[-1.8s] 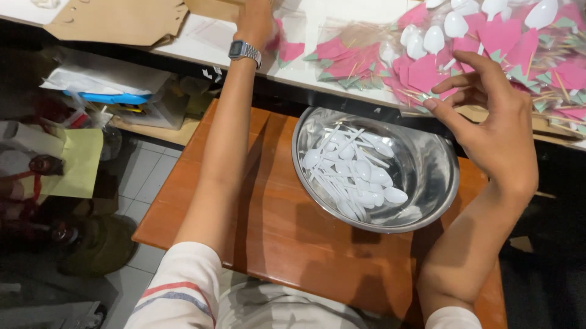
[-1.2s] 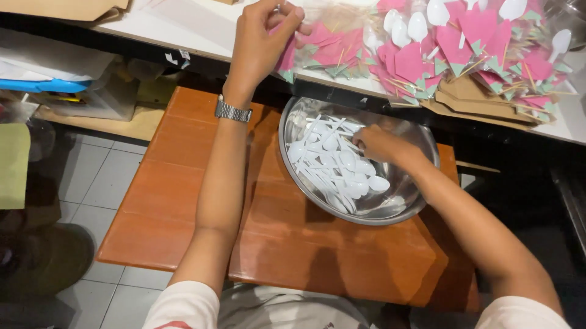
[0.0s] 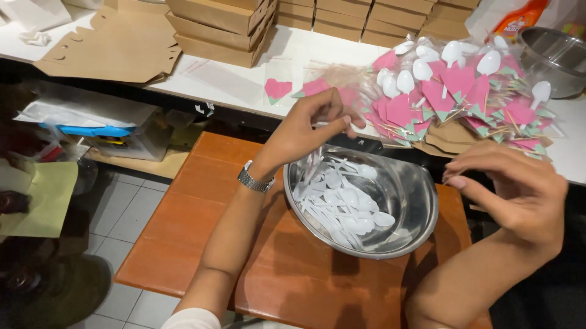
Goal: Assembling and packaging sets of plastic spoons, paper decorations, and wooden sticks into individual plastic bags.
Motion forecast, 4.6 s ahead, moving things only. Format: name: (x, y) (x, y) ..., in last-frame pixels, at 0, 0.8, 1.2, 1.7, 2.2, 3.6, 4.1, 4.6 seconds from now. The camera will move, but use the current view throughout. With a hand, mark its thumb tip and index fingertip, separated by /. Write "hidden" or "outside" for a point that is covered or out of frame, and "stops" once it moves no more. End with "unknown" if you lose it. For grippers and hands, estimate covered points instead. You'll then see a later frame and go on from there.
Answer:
clear bag with pink paper decoration: (341, 108) (368, 152) (351, 170) (335, 198) (350, 165) hidden hidden hidden
clear bag with pink paper decoration: (278, 83) (278, 83) (278, 83) (278, 83) (278, 83) (273, 79) (276, 60) (334, 134)
thin wooden stick: (451, 172) (435, 136) (394, 163) (381, 169) hidden hidden hidden hidden
left hand: (354, 117)/(327, 122) (377, 148)/(381, 127) (375, 158)/(381, 142) (378, 177)/(391, 166) (374, 136)/(381, 120) (272, 75)/(261, 63) (289, 54)/(283, 53) (351, 111)/(360, 113)
right hand: (445, 176)/(450, 165) (458, 125)/(466, 126) (409, 143)/(411, 144) (393, 159)/(389, 158) (414, 149)/(419, 139) (427, 137)/(426, 144) (386, 183)/(385, 188) (379, 180)/(386, 186)

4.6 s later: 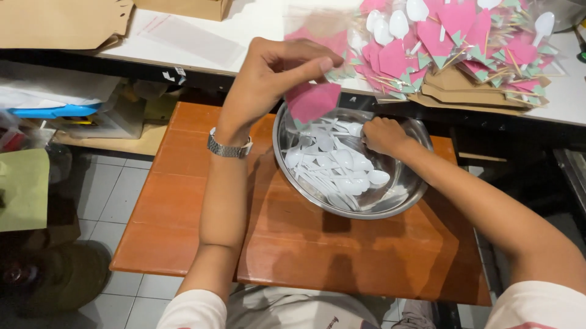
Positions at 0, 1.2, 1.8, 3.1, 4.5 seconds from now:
clear bag with pink paper decoration: (313, 91) (334, 84) (367, 101) (355, 128) (363, 108)
thin wooden stick: hidden (474, 87) (438, 89) (381, 106) (353, 87)
left hand: (330, 62)/(341, 64) (347, 82)/(348, 76) (367, 105)/(369, 81) (364, 127)/(370, 121) (369, 107)/(370, 101)
right hand: (366, 138)/(373, 144) (450, 105)/(463, 98) (461, 74)/(466, 74) (398, 79)/(403, 82) (377, 91)/(394, 57)

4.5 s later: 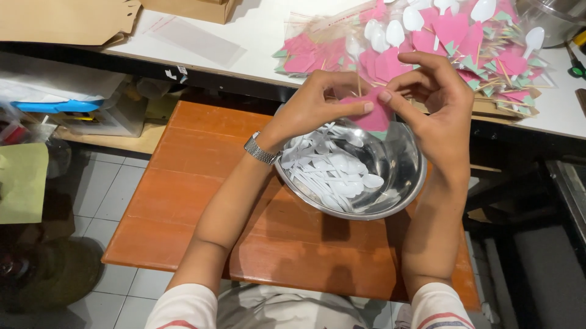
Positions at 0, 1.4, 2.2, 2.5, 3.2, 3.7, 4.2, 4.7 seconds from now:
clear bag with pink paper decoration: (368, 108) (357, 95) (359, 98) (364, 100) (353, 104) (356, 95) (333, 87) (285, 80)
thin wooden stick: (359, 87) (369, 64) (375, 72) (377, 75) (349, 74) (351, 70) hidden hidden
left hand: (374, 106)/(375, 102) (356, 92)/(354, 89) (365, 104)/(354, 82) (367, 103)/(355, 100) (363, 85)/(360, 81) (358, 90)/(355, 77) (343, 69)/(342, 56) (299, 40)/(302, 45)
right hand: (382, 92)/(400, 59) (369, 93)/(374, 91) (359, 103)/(364, 103) (365, 104)/(365, 104) (364, 101)/(365, 100) (364, 100)/(368, 99) (358, 111)/(355, 111) (348, 164)/(334, 160)

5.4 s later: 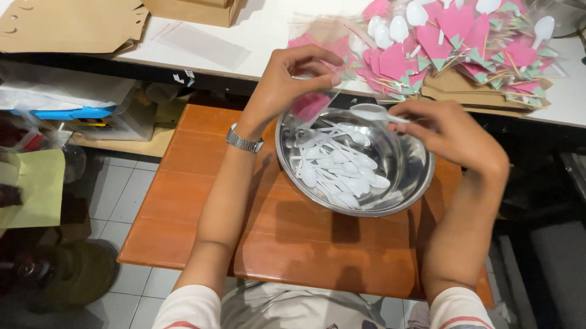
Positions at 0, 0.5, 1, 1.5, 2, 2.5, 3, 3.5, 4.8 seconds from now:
clear bag with pink paper decoration: (311, 103) (387, 122) (375, 137) (356, 134) (426, 27) (419, 22) stops
white plastic spoon: (377, 113) (529, 59) (425, 86) (366, 100) outside hidden hidden hidden hidden
clear bag with pink paper decoration: hidden hidden hidden hidden hidden (295, 56) (295, 58) (283, 43) (340, 123)
white plastic spoon: hidden hidden hidden hidden hidden hidden (353, 162) (400, 93) (483, 51)
left hand: (341, 81)/(342, 68) (381, 118)/(375, 107) (383, 122)/(381, 111) (375, 104)/(378, 93) (307, 43)/(302, 39) (279, 55)/(283, 55) (296, 56)/(280, 55) (284, 27)/(268, 16) (373, 103)/(368, 96)
right hand: (398, 128)/(386, 119) (478, 68)/(546, 40) (446, 69)/(446, 66) (386, 95)/(400, 59) (438, 18)/outside (358, 116)/(358, 119) (357, 170)/(354, 166) (410, 87)/(398, 78) (442, 44)/(553, 28)

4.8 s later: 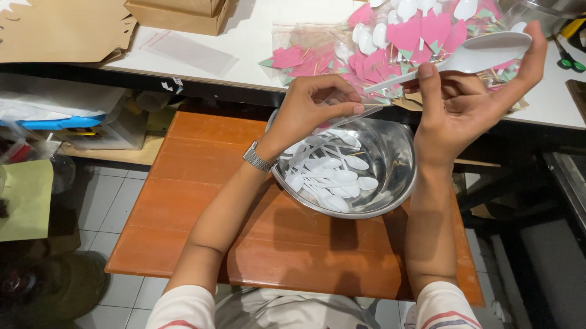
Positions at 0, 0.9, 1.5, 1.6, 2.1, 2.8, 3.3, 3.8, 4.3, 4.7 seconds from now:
clear bag with pink paper decoration: (331, 130) (314, 140) (412, 36) (414, 27) stops
white plastic spoon: (462, 60) (340, 105) (417, 5) (428, 0) stops
clear bag with pink paper decoration: hidden hidden (287, 58) (287, 58) (290, 46) (303, 47) (323, 96) (349, 103) (335, 130) (331, 109)
white plastic spoon: hidden hidden hidden hidden (341, 171) (399, 123) (476, 78) (479, 71) (390, 79) (349, 72)
left hand: (363, 109)/(358, 103) (355, 99)/(358, 97) (291, 51)/(283, 45) (286, 60)/(268, 60) (281, 56)/(277, 45) (315, 55)/(312, 46) (344, 82)/(351, 81) (363, 107)/(361, 107) (363, 117)/(368, 111) (346, 86)/(353, 74)
right hand: (427, 52)/(529, 37) (368, 96)/(361, 70) (433, 13)/(458, 1) (449, 9)/outside (340, 183)/(338, 170) (402, 121)/(402, 117) (510, 61)/(512, 57) (514, 63)/(521, 56) (401, 66)/(418, 49) (350, 104)/(387, 44)

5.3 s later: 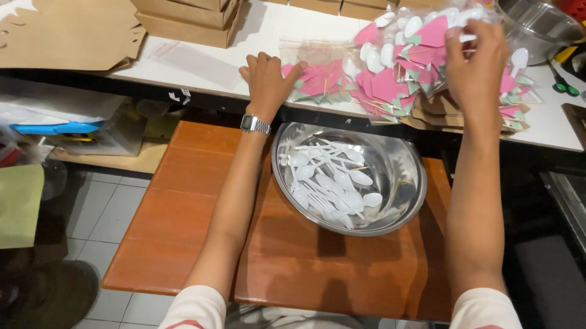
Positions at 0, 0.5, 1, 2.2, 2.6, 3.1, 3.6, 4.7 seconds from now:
clear bag with pink paper decoration: (293, 73) (310, 56) (295, 77) (332, 167) (340, 165) (361, 112) hidden (341, 126)
white plastic spoon: hidden (338, 184) (370, 127) (453, 109) (378, 128) (357, 67) hidden (360, 98)
clear bag with pink paper decoration: hidden hidden hidden hidden hidden hidden (291, 69) (299, 124)
left hand: (304, 58)/(281, 69) (307, 47)/(300, 47) (295, 53)/(293, 49) (371, 149)/(358, 142) (369, 143)/(364, 134) (329, 83)/(328, 80) (284, 79)/(281, 68) (317, 105)/(317, 111)
right hand: (444, 31)/(446, 29) (343, 198)/(341, 193) (375, 147)/(376, 134) (470, 94)/(500, 91) (397, 121)/(380, 100) (373, 96)/(371, 79) (350, 155)/(351, 155) (446, 84)/(441, 66)

